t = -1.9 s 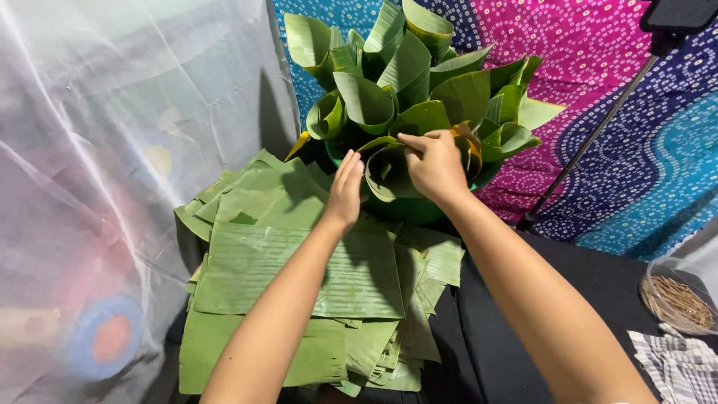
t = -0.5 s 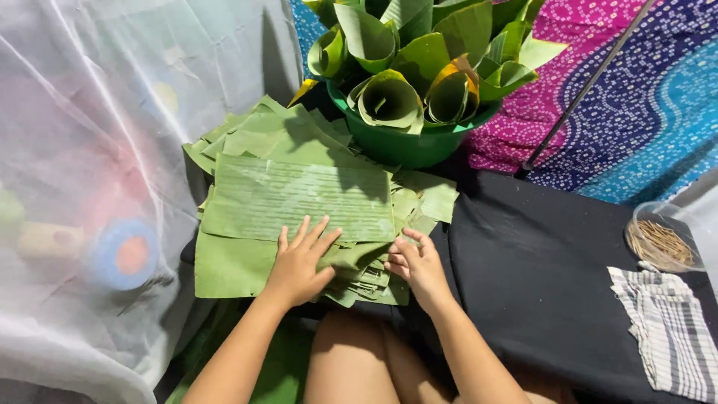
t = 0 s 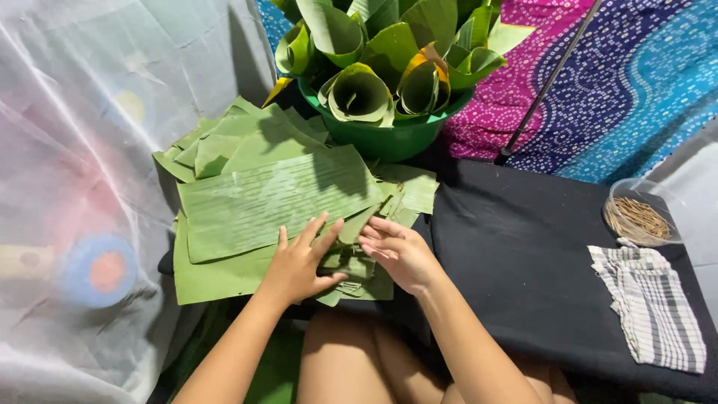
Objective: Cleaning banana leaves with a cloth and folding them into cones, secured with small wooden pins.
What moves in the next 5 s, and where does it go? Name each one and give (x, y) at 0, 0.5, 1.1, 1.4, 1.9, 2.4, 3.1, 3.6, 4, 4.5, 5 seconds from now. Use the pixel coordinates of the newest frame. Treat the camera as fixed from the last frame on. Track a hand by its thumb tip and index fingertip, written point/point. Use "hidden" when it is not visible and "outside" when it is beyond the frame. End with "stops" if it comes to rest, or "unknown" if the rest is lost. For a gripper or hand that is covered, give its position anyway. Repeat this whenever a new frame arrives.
banana leaf with a glossy dark side: hidden (351, 245) (350, 240) (381, 242) (510, 265) (527, 268) (526, 266) (506, 263) (523, 263) stops
white checkered cloth: (651, 305) (651, 305) (651, 305) (651, 305) (651, 305) (668, 298) (533, 252) (590, 246) (491, 224) (488, 210) (523, 218)
bunch of flat pale banana leaf sheets: (278, 204) (270, 199) (269, 200) (260, 207) (278, 193) stops
left hand: (343, 276)/(343, 221) (303, 229)/(300, 185) (303, 228)/(302, 193) (294, 250)/(309, 207) (398, 309)/(407, 268) (463, 298)/(458, 264) (456, 301)/(445, 264) (451, 301)/(442, 264) (453, 303)/(444, 260) (454, 303)/(442, 265) (454, 305)/(434, 251)
right hand: (370, 242)/(369, 218) (376, 251)/(374, 243) (364, 233)/(363, 235) (412, 246)/(408, 249) (615, 274)/(611, 273) (631, 301)/(635, 300) (464, 255)/(471, 231) (521, 250)/(531, 230) (440, 235)/(440, 213) (440, 229)/(437, 208) (474, 230)/(480, 208)

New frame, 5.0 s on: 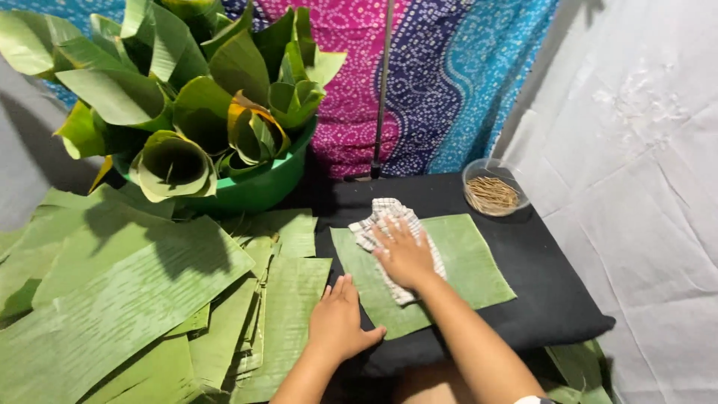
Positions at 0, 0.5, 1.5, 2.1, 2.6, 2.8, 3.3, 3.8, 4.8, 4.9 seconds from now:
banana leaf with a glossy dark side: (424, 269) (420, 275) (404, 274) (404, 277) (405, 274) (408, 274) (418, 265) (463, 283) (413, 304) (423, 302)
white checkered cloth: (396, 245) (401, 304) (523, 242) (499, 247) (584, 273) (598, 273) (686, 326) (686, 326) (476, 275) (402, 304)
left hand: (380, 332)/(346, 284) (384, 354)/(349, 287) (381, 332)/(350, 283) (379, 336)/(350, 286) (377, 335)/(348, 285) (377, 332)/(348, 285) (382, 320)/(386, 310) (374, 254)/(384, 272) (365, 338)/(352, 290) (359, 340)/(349, 302)
right hand: (376, 251)/(375, 227) (364, 305)/(357, 276) (441, 248)/(445, 224) (409, 257)/(413, 230) (493, 269)/(487, 248) (521, 264)/(520, 242) (509, 328)/(490, 286) (545, 229)/(557, 218) (449, 258)/(450, 244) (376, 287)/(370, 268)

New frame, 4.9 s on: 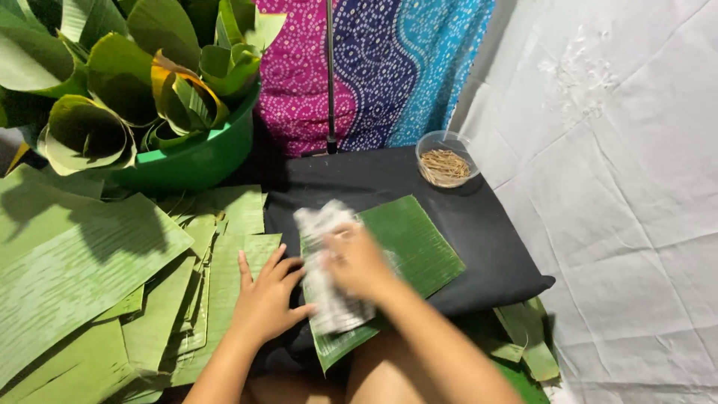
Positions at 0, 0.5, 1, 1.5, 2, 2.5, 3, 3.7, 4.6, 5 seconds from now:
banana leaf with a glossy dark side: (376, 269) (374, 275) (367, 273) (374, 255) (366, 264) (374, 266) (400, 208) (358, 269) (378, 296) (385, 289)
white checkered cloth: (334, 267) (395, 223) (396, 271) (371, 298) (491, 239) (508, 262) stops
left hand: (313, 310)/(302, 274) (317, 312)/(300, 273) (313, 314)/(298, 276) (299, 307)/(298, 272) (309, 311)/(295, 275) (312, 347)/(334, 311) (288, 242)/(263, 201) (307, 287)/(277, 257) (302, 317)/(321, 285) (314, 316)/(314, 301)
right hand: (326, 257)/(321, 238) (387, 225)/(389, 202) (374, 279)/(376, 246) (318, 331)/(317, 290) (483, 247)/(457, 218) (408, 341)/(382, 292) (451, 242)/(440, 243) (409, 284)/(403, 262) (402, 224)/(396, 241) (395, 279)/(394, 269)

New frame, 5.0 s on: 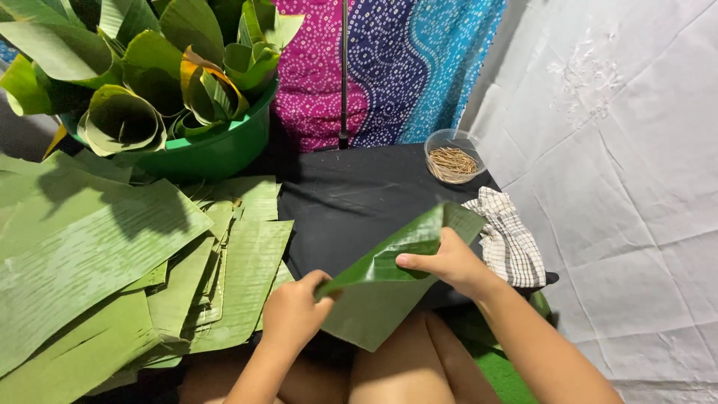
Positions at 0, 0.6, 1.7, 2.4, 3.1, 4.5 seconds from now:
banana leaf with a glossy dark side: (393, 275) (394, 277) (403, 286) (405, 315) (406, 301) (379, 237)
left hand: (326, 299)/(325, 285) (327, 293)/(332, 276) (348, 321)/(359, 287) (349, 387)/(363, 372) (341, 326)/(346, 394) (335, 275)/(348, 323)
right hand: (402, 264)/(402, 255) (395, 269)/(390, 259) (401, 319)/(379, 314) (461, 364)/(467, 357) (435, 326)/(441, 335) (356, 320)/(394, 243)

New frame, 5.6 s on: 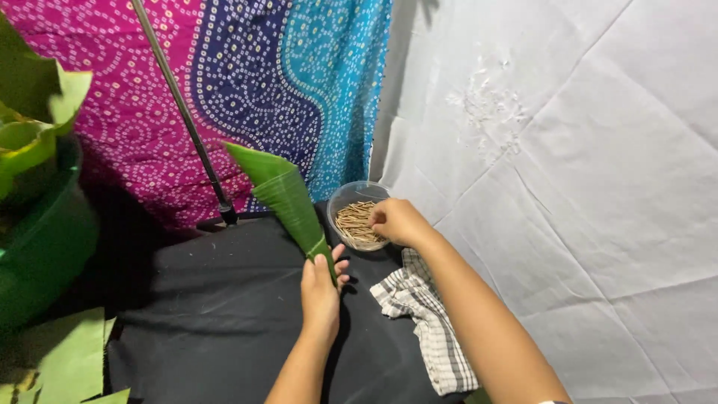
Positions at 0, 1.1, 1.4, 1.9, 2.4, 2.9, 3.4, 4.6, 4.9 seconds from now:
banana leaf with a glossy dark side: (289, 202) (299, 199) (298, 194) (299, 187) (290, 182) (293, 180) (293, 182) (306, 179) (307, 178)
small wooden pin: hidden (379, 210) (381, 203) (332, 231) (327, 228) (327, 231) (327, 232) (337, 234) (335, 234)
left hand: (319, 256)/(329, 247) (330, 255)/(343, 249) (329, 253)/(344, 251) (322, 244)/(342, 247) (323, 243)/(339, 247) (323, 243)/(340, 246) (324, 242)/(341, 246) (323, 243)/(340, 232) (325, 245)/(339, 236)
right hand: (379, 231)/(374, 226) (378, 216)/(381, 215) (386, 208)/(386, 200) (353, 216)/(355, 215) (333, 228)/(337, 226) (333, 231)/(338, 233) (333, 233)/(336, 234) (348, 221)/(348, 227) (343, 226)/(344, 231)

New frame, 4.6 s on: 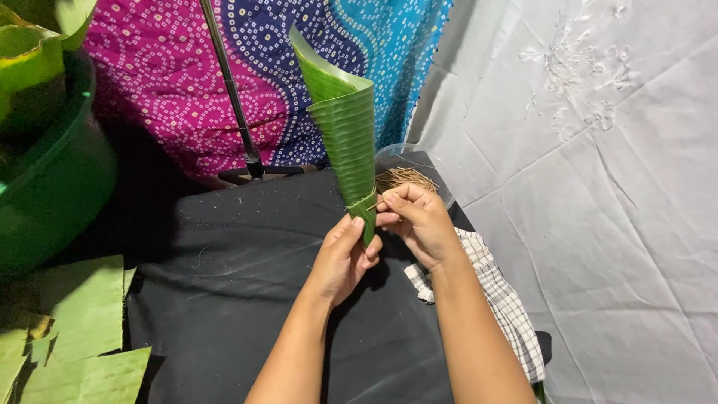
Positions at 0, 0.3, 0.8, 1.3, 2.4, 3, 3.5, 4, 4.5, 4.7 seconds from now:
banana leaf with a glossy dark side: (346, 137) (346, 137) (349, 134) (346, 134) (395, 139) (294, 234) hidden hidden outside outside
small wooden pin: (374, 205) (371, 205) (363, 209) (358, 211) hidden hidden hidden hidden hidden hidden
left hand: (360, 215)/(379, 203) (360, 216)/(376, 208) (364, 214)/(371, 215) (358, 214)/(368, 225) (362, 243)/(327, 195) (229, 365)/(89, 303) unknown
right hand: (389, 192)/(387, 199) (382, 197)/(381, 202) (375, 203)/(373, 203) (367, 207)/(366, 205) (347, 228)/(379, 184) (212, 366)/(245, 267) unknown

